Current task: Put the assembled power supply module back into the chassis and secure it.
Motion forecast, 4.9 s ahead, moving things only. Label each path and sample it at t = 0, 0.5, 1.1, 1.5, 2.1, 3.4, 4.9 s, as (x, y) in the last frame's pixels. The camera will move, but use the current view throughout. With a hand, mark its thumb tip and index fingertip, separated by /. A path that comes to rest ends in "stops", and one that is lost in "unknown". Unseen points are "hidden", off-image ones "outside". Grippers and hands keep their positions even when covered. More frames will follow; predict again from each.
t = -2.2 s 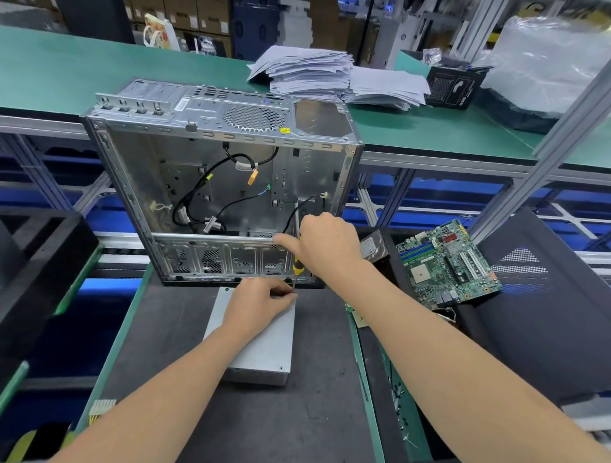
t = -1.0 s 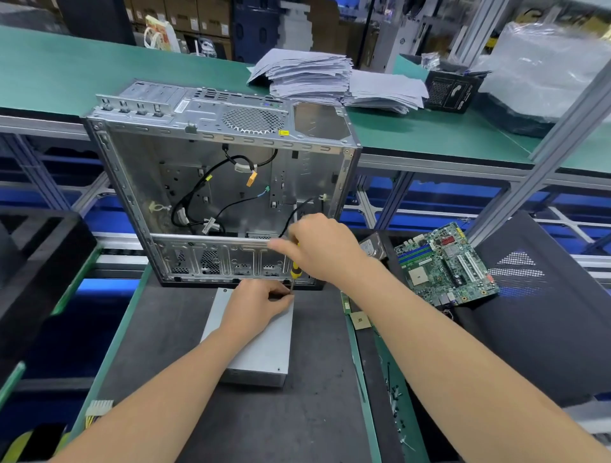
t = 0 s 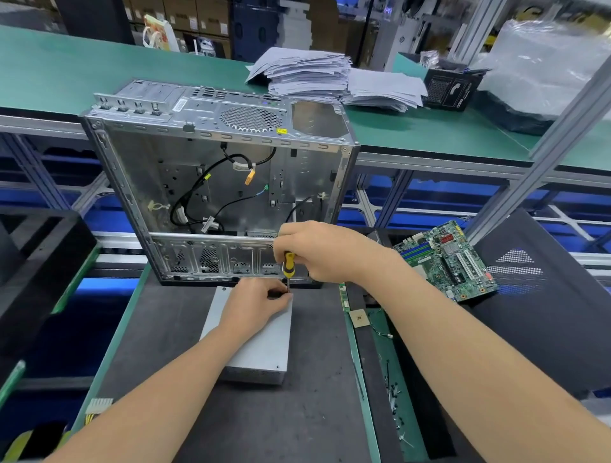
yellow and black screwdriver: (288, 266) (295, 266) (289, 266) (295, 271) (289, 271) (291, 275) (300, 272)
right hand: (300, 258)/(287, 262) (279, 238)/(312, 244) (295, 256)/(285, 253) (273, 236)/(313, 246) (282, 255)/(297, 254) (282, 252)/(300, 255) (300, 246)/(312, 249)

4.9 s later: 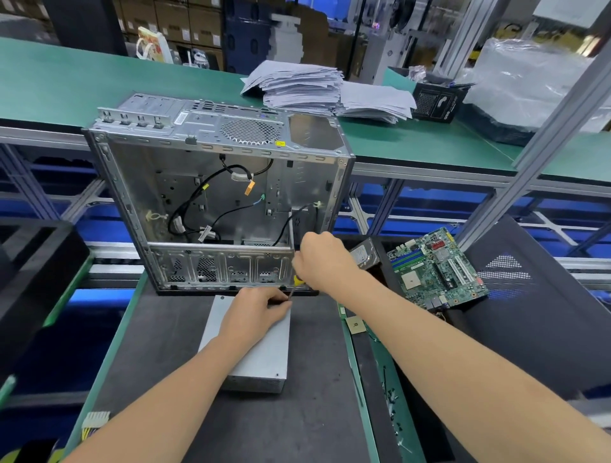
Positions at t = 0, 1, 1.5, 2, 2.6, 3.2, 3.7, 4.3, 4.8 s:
yellow and black screwdriver: (298, 280) (291, 283) (376, 292) (420, 342) (384, 387) (383, 397) (386, 417) (402, 375) (356, 313)
left hand: (287, 302)/(286, 300) (283, 305)/(287, 302) (284, 298)/(292, 304) (361, 347)/(371, 341) (361, 351)/(365, 339) (358, 351)/(367, 347) (357, 353)/(367, 353) (367, 360)/(377, 356) (334, 325)/(341, 322)
right hand: (298, 254)/(309, 257) (294, 262)/(302, 261) (390, 288)/(393, 294) (418, 359)/(413, 350) (388, 408)/(389, 410) (383, 417)/(389, 418) (385, 436)/(391, 445) (396, 391)/(404, 394) (330, 314)/(328, 327)

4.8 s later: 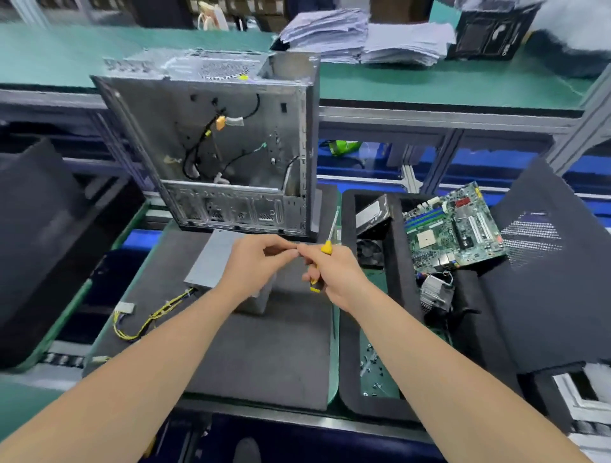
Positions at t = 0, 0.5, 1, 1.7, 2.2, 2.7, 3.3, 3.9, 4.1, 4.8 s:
yellow and black screwdriver: (327, 249) (238, 245) (234, 246) (208, 230) (189, 246) (180, 246) (171, 251) (160, 248) (164, 249) (166, 250)
small screw: hidden (210, 221) (206, 230) (195, 240) (181, 277) (178, 276) hidden hidden hidden hidden
left hand: (296, 253)/(300, 249) (201, 224)/(194, 221) (203, 230)/(203, 227) (191, 244)/(191, 242) (165, 282)/(190, 277) (162, 281)/(188, 276) (186, 282)/(185, 277) (190, 281)/(185, 276) stops
right hand: (299, 247)/(298, 259) (240, 255)/(230, 241) (237, 255)/(228, 245) (209, 229)/(217, 225) (188, 239)/(191, 228) (175, 247)/(175, 235) (157, 240)/(175, 234) (149, 231)/(172, 229) (129, 220)/(181, 230) (134, 212)/(184, 227)

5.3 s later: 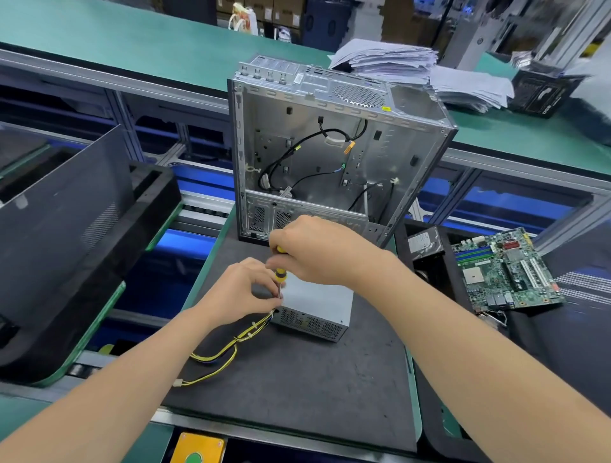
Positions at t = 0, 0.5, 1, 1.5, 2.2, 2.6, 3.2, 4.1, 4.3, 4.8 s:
yellow and black screwdriver: (281, 273) (284, 275) (287, 273) (286, 272) (287, 274) (283, 270) (357, 249) (477, 337) (464, 332) (423, 340)
left hand: (281, 304)/(279, 299) (284, 306)/(278, 298) (291, 299)/(283, 291) (280, 296)/(287, 294) (288, 304)/(285, 297) (286, 304)/(287, 296) (320, 260)/(326, 243) (425, 335)/(430, 335) (424, 334)/(429, 334) (416, 332)/(427, 336)
right hand: (271, 258)/(289, 256) (272, 264)/(277, 258) (258, 231)/(311, 256) (273, 256)/(306, 255) (265, 259)/(306, 256) (257, 250)/(296, 254) (368, 249)/(365, 241) (473, 340)/(472, 344) (461, 335)/(462, 339) (440, 373)/(433, 356)

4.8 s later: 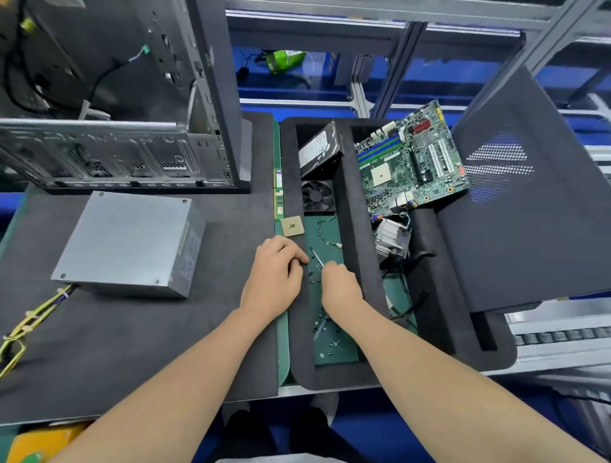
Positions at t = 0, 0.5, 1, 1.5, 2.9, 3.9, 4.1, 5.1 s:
yellow and black screwdriver: (320, 263) (348, 246) (333, 271) (320, 298) (321, 257) (222, 218) (198, 231) (181, 233)
small screw: hidden hidden hidden hidden hidden (195, 215) (169, 233) (124, 230)
left hand: (290, 262)/(303, 264) (312, 262)/(315, 252) (306, 261)/(313, 257) (303, 260)/(310, 258) (286, 240)/(291, 235) (187, 219)/(189, 217) (157, 235)/(164, 236) (121, 234)/(117, 235)
right hand: (336, 293)/(332, 277) (330, 265)/(341, 251) (342, 302)/(337, 295) (345, 327)/(337, 315) (290, 240)/(311, 231) (234, 214)/(216, 215) (209, 225)/(191, 227) (183, 243)/(159, 229)

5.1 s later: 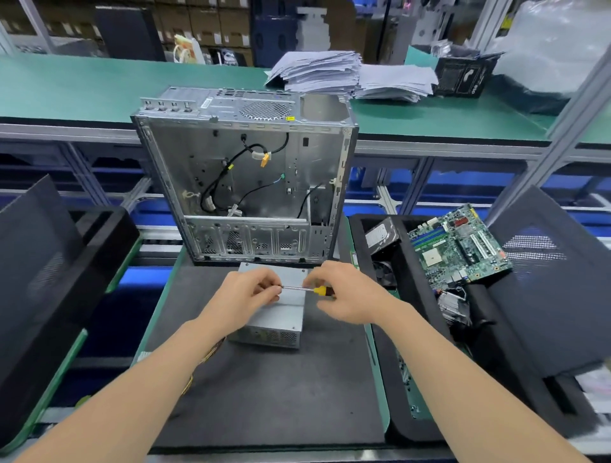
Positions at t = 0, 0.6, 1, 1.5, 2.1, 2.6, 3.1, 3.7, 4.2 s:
yellow and black screwdriver: (318, 290) (318, 281) (308, 288) (299, 288) (287, 299) (295, 300) (287, 296) (289, 292) (295, 292)
small screw: (281, 287) (298, 319) (293, 325) hidden hidden hidden hidden hidden hidden
left hand: (276, 291)/(278, 290) (296, 320)/(298, 323) (264, 321)/(295, 322) (298, 331)/(293, 327) stops
right hand: (319, 297)/(303, 288) (312, 283)/(321, 271) (304, 290)/(311, 279) (285, 293)/(296, 284) (263, 278)/(305, 277) (277, 283)/(297, 281) (292, 291)/(285, 292) (283, 296)/(281, 289) (267, 279)/(313, 277)

